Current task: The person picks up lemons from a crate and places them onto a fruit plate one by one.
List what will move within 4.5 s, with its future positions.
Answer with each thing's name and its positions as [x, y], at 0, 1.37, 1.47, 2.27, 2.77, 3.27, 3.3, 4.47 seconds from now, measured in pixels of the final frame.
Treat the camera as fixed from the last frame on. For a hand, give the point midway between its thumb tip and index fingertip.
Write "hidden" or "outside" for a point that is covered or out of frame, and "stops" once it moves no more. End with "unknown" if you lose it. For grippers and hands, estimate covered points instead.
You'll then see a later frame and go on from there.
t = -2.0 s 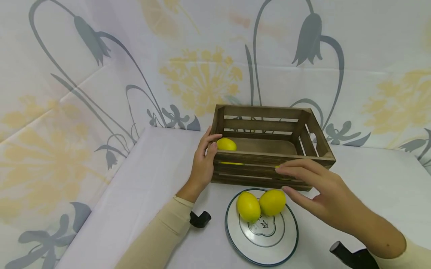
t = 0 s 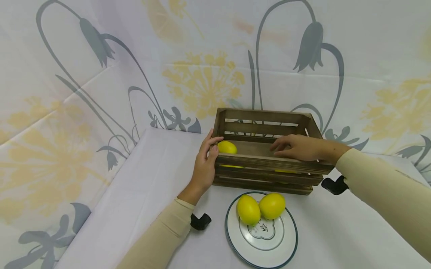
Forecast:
yellow lemon: [286, 171] [279, 155] [279, 155] [277, 151] [275, 148] [274, 142] [274, 142] [284, 139]

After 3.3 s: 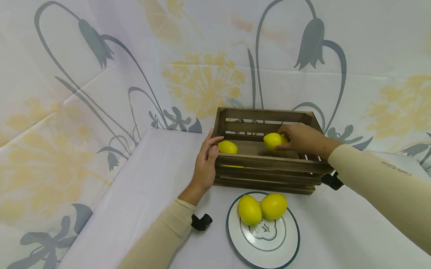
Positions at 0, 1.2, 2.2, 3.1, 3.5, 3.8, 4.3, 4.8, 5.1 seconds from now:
yellow lemon: [275, 142] [285, 138] [286, 157] [284, 183] [283, 190] [282, 197] [280, 209] [281, 223] [281, 227]
right hand: [277, 142] [288, 140] [292, 160] [288, 183] [285, 190] [286, 197] [284, 210] [283, 222] [283, 226]

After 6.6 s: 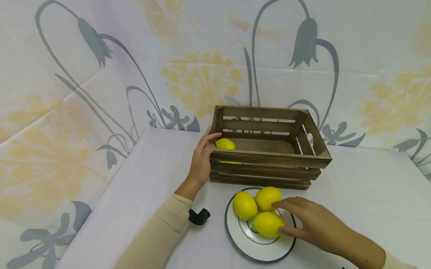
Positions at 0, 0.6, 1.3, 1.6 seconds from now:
yellow lemon: [269, 225] [267, 236] stops
right hand: [275, 217] [273, 174] [259, 115] unknown

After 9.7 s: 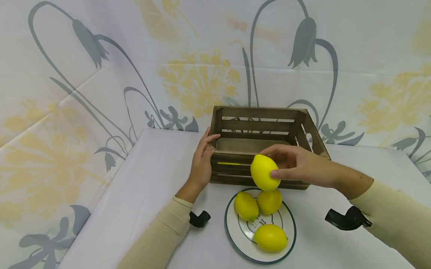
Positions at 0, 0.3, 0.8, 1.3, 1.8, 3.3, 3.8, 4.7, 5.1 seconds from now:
yellow lemon: [265, 173] [265, 181] [268, 192] [278, 194] [280, 199] [281, 214] [278, 217] [274, 220] [274, 220]
right hand: [266, 166] [265, 175] [269, 184] [280, 186] [282, 191] [279, 209] [276, 213] [279, 173] [251, 142]

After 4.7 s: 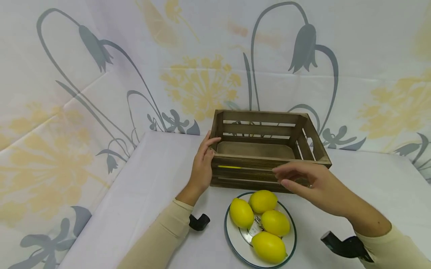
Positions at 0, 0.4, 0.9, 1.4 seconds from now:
right hand: [279, 177] [251, 145] [232, 134] unknown

